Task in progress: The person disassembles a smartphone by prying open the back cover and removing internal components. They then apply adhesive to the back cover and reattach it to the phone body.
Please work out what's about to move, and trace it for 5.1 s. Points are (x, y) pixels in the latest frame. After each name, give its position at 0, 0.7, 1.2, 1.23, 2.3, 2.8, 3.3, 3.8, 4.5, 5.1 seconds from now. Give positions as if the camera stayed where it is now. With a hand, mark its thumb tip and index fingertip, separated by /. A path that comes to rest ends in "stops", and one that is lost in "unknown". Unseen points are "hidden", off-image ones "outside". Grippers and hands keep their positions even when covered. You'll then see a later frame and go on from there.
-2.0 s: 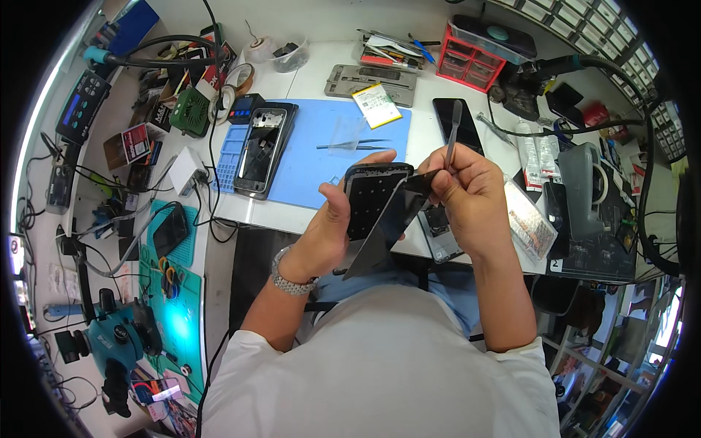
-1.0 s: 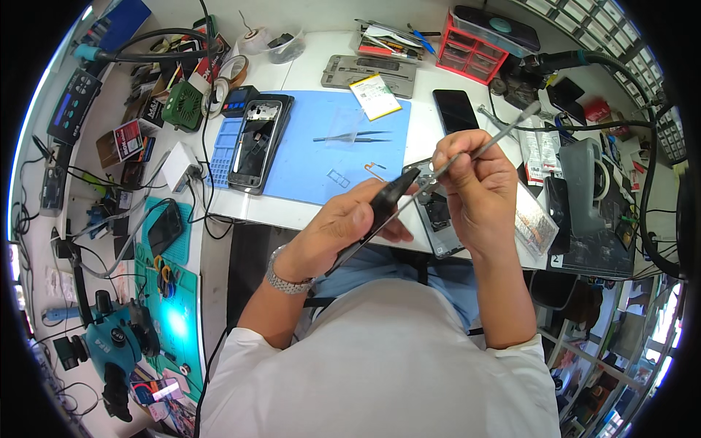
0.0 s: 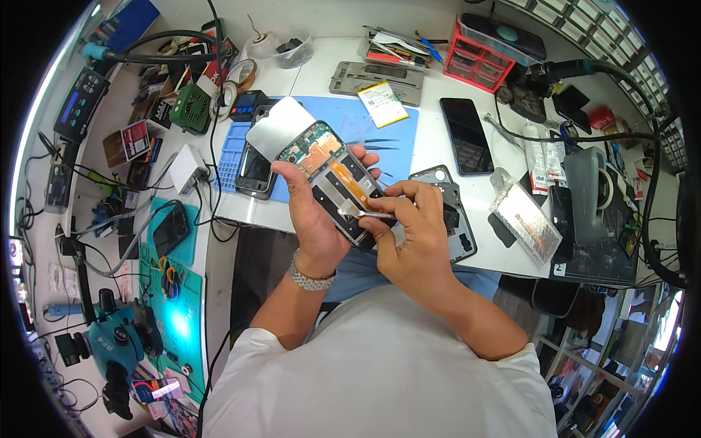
phone chassis with exposed circuitry: (335, 183) (325, 183) (326, 172) (328, 174) (438, 159) (376, 182) (347, 173) (355, 176) (361, 182) (301, 159)
old display panel with plain silver back: (288, 134) (268, 143) (277, 136) (278, 135) (319, 134) stops
metal pry tool: (392, 217) (393, 212) (358, 233) (359, 231) (424, 234) (413, 215) (397, 242) (379, 242) (447, 201) (449, 205)
small black square pad: hidden hidden hidden hidden (449, 183) (397, 206) (372, 191) (372, 193) (373, 195) (396, 201)
left hand: (265, 170)/(349, 144) (239, 196)/(322, 143) (252, 174)/(322, 136) (254, 172)/(324, 137) (315, 138)/(289, 131) (291, 152)/(377, 125) (306, 144)/(360, 126) (307, 158)/(357, 134) (315, 155)/(361, 129) (248, 149)/(285, 112)
right hand: (370, 222)/(375, 204) (362, 234)/(380, 189) (351, 253)/(373, 180) (352, 252)/(373, 179) (487, 210)/(420, 171) (436, 229)/(367, 208) (387, 215)/(380, 196) (385, 213)/(382, 193) (387, 200)/(396, 160) (401, 205)/(405, 193)

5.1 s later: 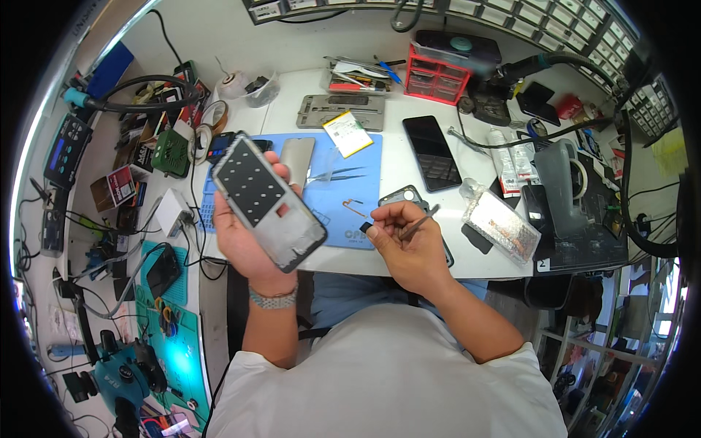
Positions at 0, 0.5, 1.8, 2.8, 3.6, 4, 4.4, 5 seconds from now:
phone chassis with exposed circuitry: (267, 204) (327, 216) (382, 226) stops
metal pry tool: (416, 224) (407, 158) (439, 166) stops
new display panel with orange flex cable and blue sticker: (502, 226) (502, 226) (476, 227) (382, 183) (400, 193) (409, 184) (423, 189) (398, 185)
bubble wrap sleeve: (499, 222) (499, 222) (481, 227) (489, 198) (500, 206) stops
small black square pad: (366, 227) hidden (407, 157) stops
red protective film: hidden hidden hidden (417, 216) hidden hidden hidden (472, 234)
left hand: (224, 193)/(254, 156) (262, 192)/(299, 167) (434, 225)/(436, 212) (326, 143)/(336, 151) (359, 166)/(358, 167) (364, 163)/(359, 161) (404, 184)/(396, 180) (344, 151)/(350, 160)
right hand: (373, 230)/(375, 218) (409, 177)/(407, 158) (508, 235)/(509, 225) (513, 208)/(524, 194) (440, 216)/(447, 217) (448, 207)/(452, 206) (441, 205)/(446, 205) (479, 193)/(478, 172)

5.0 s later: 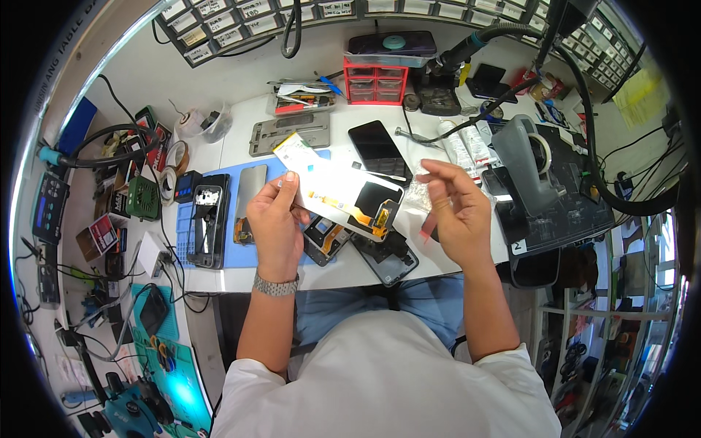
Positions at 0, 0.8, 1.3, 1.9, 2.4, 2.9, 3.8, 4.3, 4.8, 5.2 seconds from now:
new display panel with orange flex cable and blue sticker: (346, 197) (344, 173) (352, 170) (338, 173) (332, 174) (338, 180) (396, 188) (348, 196) (361, 197) (374, 200)
small blue protective film: hidden hidden (367, 255) (366, 253) (397, 234) (426, 215) (427, 219) stops
left hand: (288, 174)/(297, 181) (366, 227)/(327, 172) (361, 226)/(348, 190) (358, 227)/(335, 188) (358, 227)/(327, 189) (355, 233)/(333, 194) (341, 229)/(349, 228) (295, 212)/(308, 214) (314, 220)/(319, 221) (328, 221)/(333, 221)
right hand: (427, 190)/(423, 169) (385, 231)/(386, 205) (387, 240)/(380, 234) (385, 240)/(374, 230) (376, 246)/(374, 236) (431, 195)/(426, 173) (399, 219)/(404, 221) (450, 227)/(450, 223) (562, 189)/(556, 184) (567, 182)/(564, 182)

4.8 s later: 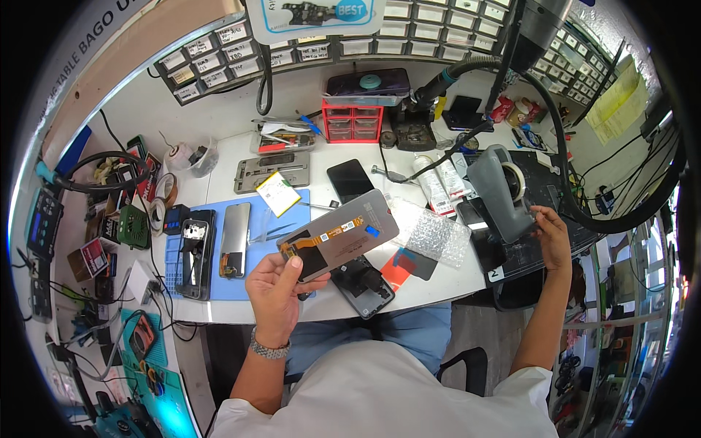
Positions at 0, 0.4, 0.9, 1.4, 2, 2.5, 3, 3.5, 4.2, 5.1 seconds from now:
new display panel with orange flex cable and blue sticker: (337, 235) (350, 238) (357, 239) (375, 261) (376, 278) (361, 269) stops
left hand: (293, 258)/(299, 259) (306, 259)/(312, 258) (312, 258)/(318, 260) (333, 272)/(332, 270) (319, 268)/(336, 268) (312, 266)/(327, 260) (317, 269)/(330, 258) (320, 269)/(334, 259) (361, 293)/(358, 266) (361, 289)/(357, 262)
right hand: (539, 213)/(533, 208) (544, 206)/(541, 206) (542, 227)/(537, 232) (488, 256)/(498, 242) (397, 276)/(418, 245) (390, 276)/(406, 255) (390, 277)/(412, 247) (396, 275)/(407, 248) (367, 277)/(394, 236) (368, 270)/(395, 232)

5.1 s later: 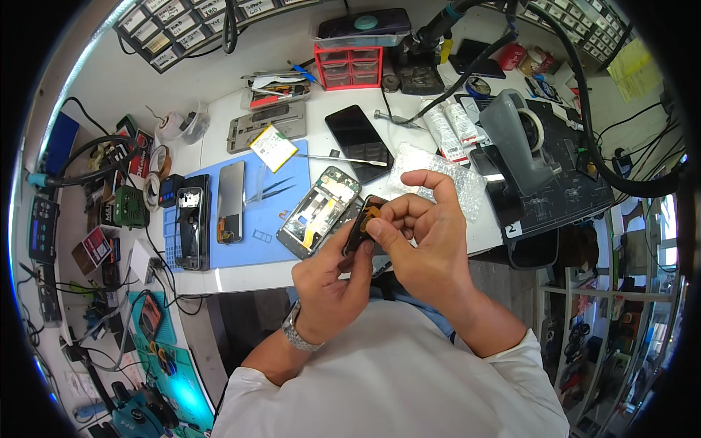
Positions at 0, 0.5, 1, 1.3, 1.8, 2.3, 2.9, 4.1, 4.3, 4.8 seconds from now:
new display panel with orange flex cable and blue sticker: (368, 227) (363, 226) (366, 245) (360, 239) (355, 236) (370, 250) (348, 225) (279, 228) (289, 248) (316, 254)
white adhesive tube: (461, 122) (461, 122) (461, 122) (461, 122) (461, 122) (461, 122) (461, 122) (461, 122) (461, 122) (479, 116)
left hand: (367, 246)/(360, 215) (360, 247)/(356, 218) (338, 226)/(342, 211) (321, 213)/(326, 205) (319, 212)/(322, 203) (335, 223)/(334, 209) (317, 215)/(311, 198) (227, 216)/(231, 207) (260, 216)/(259, 207) (305, 228)/(302, 216)
right hand: (372, 224)/(402, 179) (371, 219)/(400, 175) (365, 213)/(393, 178) (369, 216)/(389, 183) (365, 221)/(389, 185) (348, 201)/(368, 164) (358, 207)/(366, 201) (422, 158)/(433, 165) (468, 131)/(477, 127) (475, 110)/(489, 109)

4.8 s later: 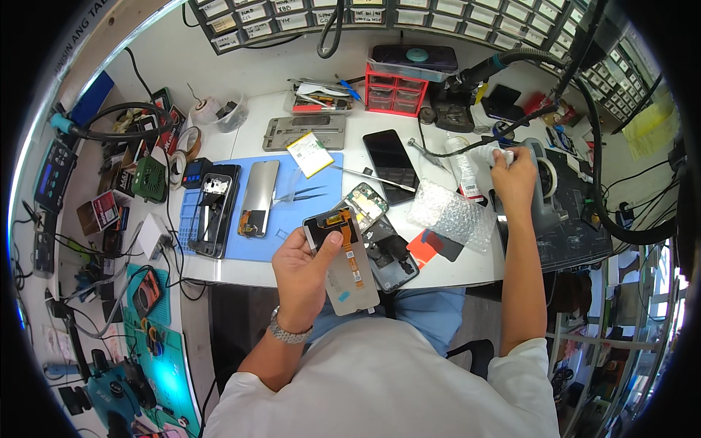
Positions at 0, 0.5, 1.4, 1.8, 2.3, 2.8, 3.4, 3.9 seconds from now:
new display panel with orange flex cable and blue sticker: (342, 261) (373, 271) (374, 275) (374, 275) (375, 275) (371, 270) (369, 271) (339, 232)
white adhesive tube: (503, 159) (491, 216) (471, 229) (464, 232) (458, 235) (458, 238) (453, 241) (432, 265)
left hand: (337, 235)/(333, 223) (374, 248)/(372, 231) (377, 251)/(375, 235) (376, 251)/(374, 236) (379, 254)/(376, 237) (379, 259)/(375, 241) (371, 249)/(368, 234) (321, 200)/(322, 190)
right hand: (499, 153)/(511, 153) (506, 215)/(496, 208) (480, 225)/(474, 220) (468, 229)/(468, 223) (457, 234)/(459, 228) (455, 238)/(459, 231) (451, 241)/(455, 235) (430, 268)/(439, 254)

